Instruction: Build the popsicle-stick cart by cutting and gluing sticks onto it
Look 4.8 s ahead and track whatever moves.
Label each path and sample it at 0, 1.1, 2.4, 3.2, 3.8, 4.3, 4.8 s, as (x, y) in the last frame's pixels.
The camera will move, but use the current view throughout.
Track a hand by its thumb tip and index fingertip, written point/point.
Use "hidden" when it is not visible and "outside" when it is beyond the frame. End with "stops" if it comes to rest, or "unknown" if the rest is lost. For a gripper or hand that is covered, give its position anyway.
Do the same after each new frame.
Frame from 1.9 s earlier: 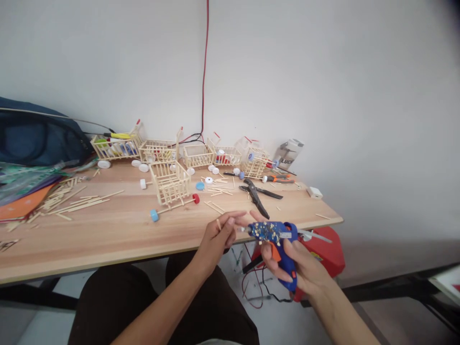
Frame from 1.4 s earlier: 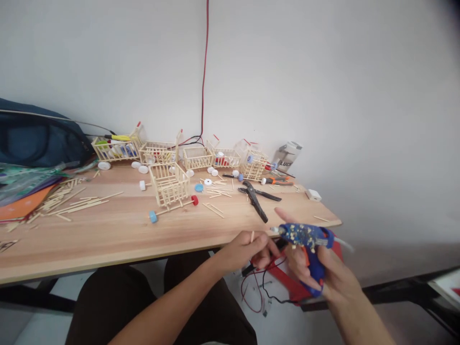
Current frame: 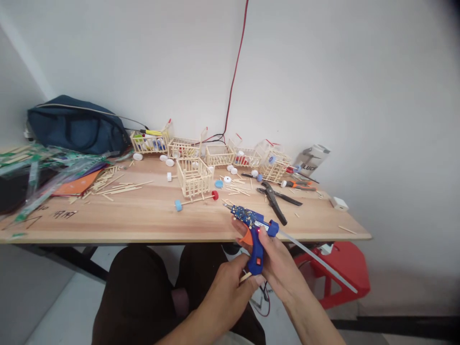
blue hot glue gun: (254, 226) (258, 195) (224, 170) stops
thin wooden stick: (246, 276) (155, 214) (164, 158) stops
left hand: (261, 277)/(261, 278) (181, 199)/(180, 216) (174, 159)/(178, 164) stops
right hand: (257, 225)/(242, 222) (257, 199)/(247, 205) (218, 178)/(222, 193) (215, 177)/(225, 197) stops

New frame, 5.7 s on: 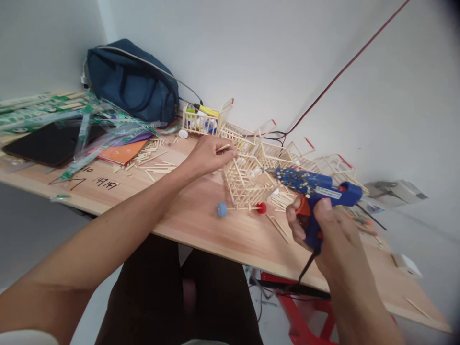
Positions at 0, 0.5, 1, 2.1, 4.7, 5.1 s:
blue hot glue gun: (321, 192) (358, 198) (345, 199) (343, 199) (419, 240) (370, 256)
thin wooden stick: (223, 149) (222, 147) (221, 148) (221, 146) (195, 115) (199, 113)
left hand: (233, 154)/(233, 162) (234, 154)/(231, 161) (234, 153)/(232, 161) (233, 153)/(231, 160) (207, 138)/(209, 126) (211, 129)/(209, 120)
right hand: (314, 197)/(297, 212) (361, 204)/(338, 215) (341, 206)/(327, 226) (336, 206)/(336, 234) (414, 242)/(417, 230) (382, 264)/(384, 255)

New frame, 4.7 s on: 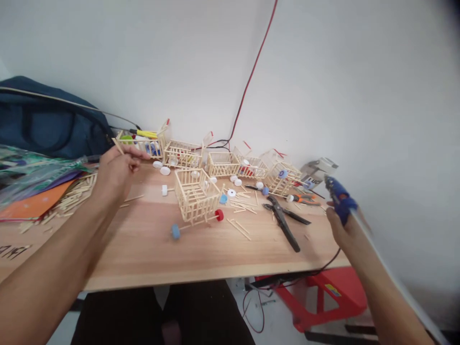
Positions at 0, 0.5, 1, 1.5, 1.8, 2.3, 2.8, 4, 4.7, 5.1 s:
blue hot glue gun: (342, 203) (324, 225) (325, 227) (326, 231) stops
thin wooden stick: (119, 148) (123, 145) (124, 151) (187, 165) (220, 176) (222, 181) (210, 180) (207, 186) stops
left hand: (142, 166)/(140, 155) (144, 156)/(139, 148) (138, 160)/(138, 166) (182, 177)/(175, 188) (218, 189)/(209, 200) (217, 187)/(212, 200) (190, 185)/(194, 188) (185, 192)/(194, 193) (185, 194)/(196, 187) (200, 185)/(208, 180)
right hand: (331, 208)/(332, 197) (329, 231)/(330, 222) unknown

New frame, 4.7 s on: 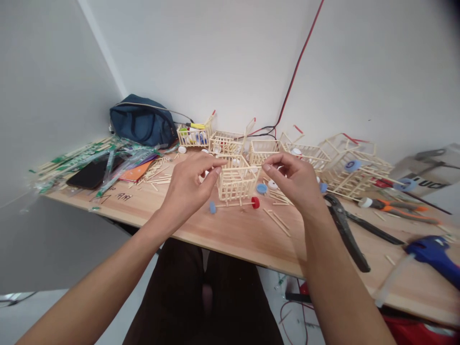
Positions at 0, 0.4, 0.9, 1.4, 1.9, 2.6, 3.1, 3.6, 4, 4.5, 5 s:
left hand: (219, 169)/(229, 165) (231, 160)/(239, 157) (250, 168)/(248, 175) (248, 170)/(247, 176) (204, 147)/(213, 139) (222, 178)/(225, 179) stops
right hand: (265, 167)/(264, 168) (259, 177)/(257, 170) (254, 176)/(250, 179) (253, 176)/(249, 180) (254, 180)/(253, 164) (253, 183)/(251, 153) (247, 188)/(253, 148) (240, 191)/(233, 165) (238, 175)/(234, 165) (235, 169)/(237, 171) (236, 168)/(237, 170)

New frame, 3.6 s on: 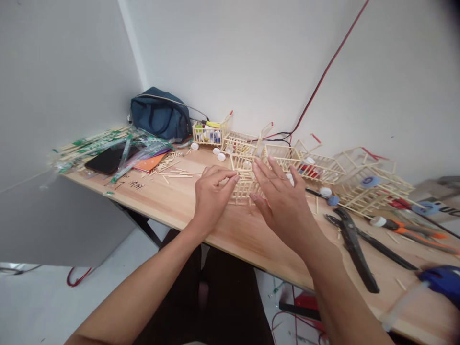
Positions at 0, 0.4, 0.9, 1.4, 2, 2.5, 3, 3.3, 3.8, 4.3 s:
left hand: (237, 176)/(241, 176) (237, 177)/(241, 177) (238, 177)/(242, 179) (238, 178)/(242, 180) (237, 177)/(239, 175) (238, 171)/(246, 162) (239, 173)/(249, 166) (240, 174)/(249, 168) (246, 206)/(254, 207) (260, 244)/(254, 253)
right hand: (253, 193)/(249, 166) (253, 176)/(250, 166) (251, 170)/(252, 173) (252, 169)/(252, 171) (279, 163)/(267, 153) (296, 174)/(284, 162) (291, 178)/(281, 162) (272, 180)/(261, 162) (307, 219)/(301, 221) (301, 230)/(298, 234)

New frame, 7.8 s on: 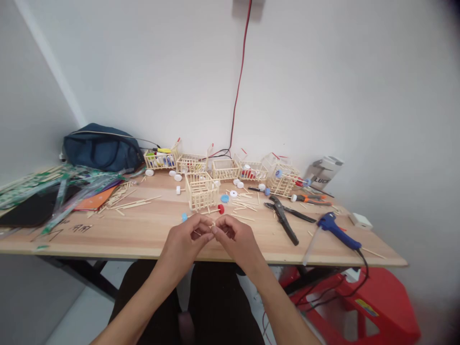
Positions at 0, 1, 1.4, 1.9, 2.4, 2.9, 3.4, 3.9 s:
short wooden stick: (208, 228) (182, 171) (194, 177) (187, 169) (191, 172) stops
short wooden stick: (215, 226) (222, 174) (201, 180) (225, 193) (225, 209) (225, 212) (225, 212) (230, 210)
left hand: (214, 233)/(213, 230) (191, 170)/(185, 171) (197, 178)/(195, 176) (191, 170)/(186, 169) (193, 172)/(190, 172) (192, 173)/(191, 173) (193, 175)/(192, 172) (189, 172)/(190, 171)
right hand: (213, 228)/(215, 233) (221, 169)/(223, 172) (199, 176)/(204, 179) (224, 188)/(228, 191) (225, 203)/(227, 206) (224, 205)/(227, 209) (224, 205)/(226, 210) (230, 203)/(233, 207)

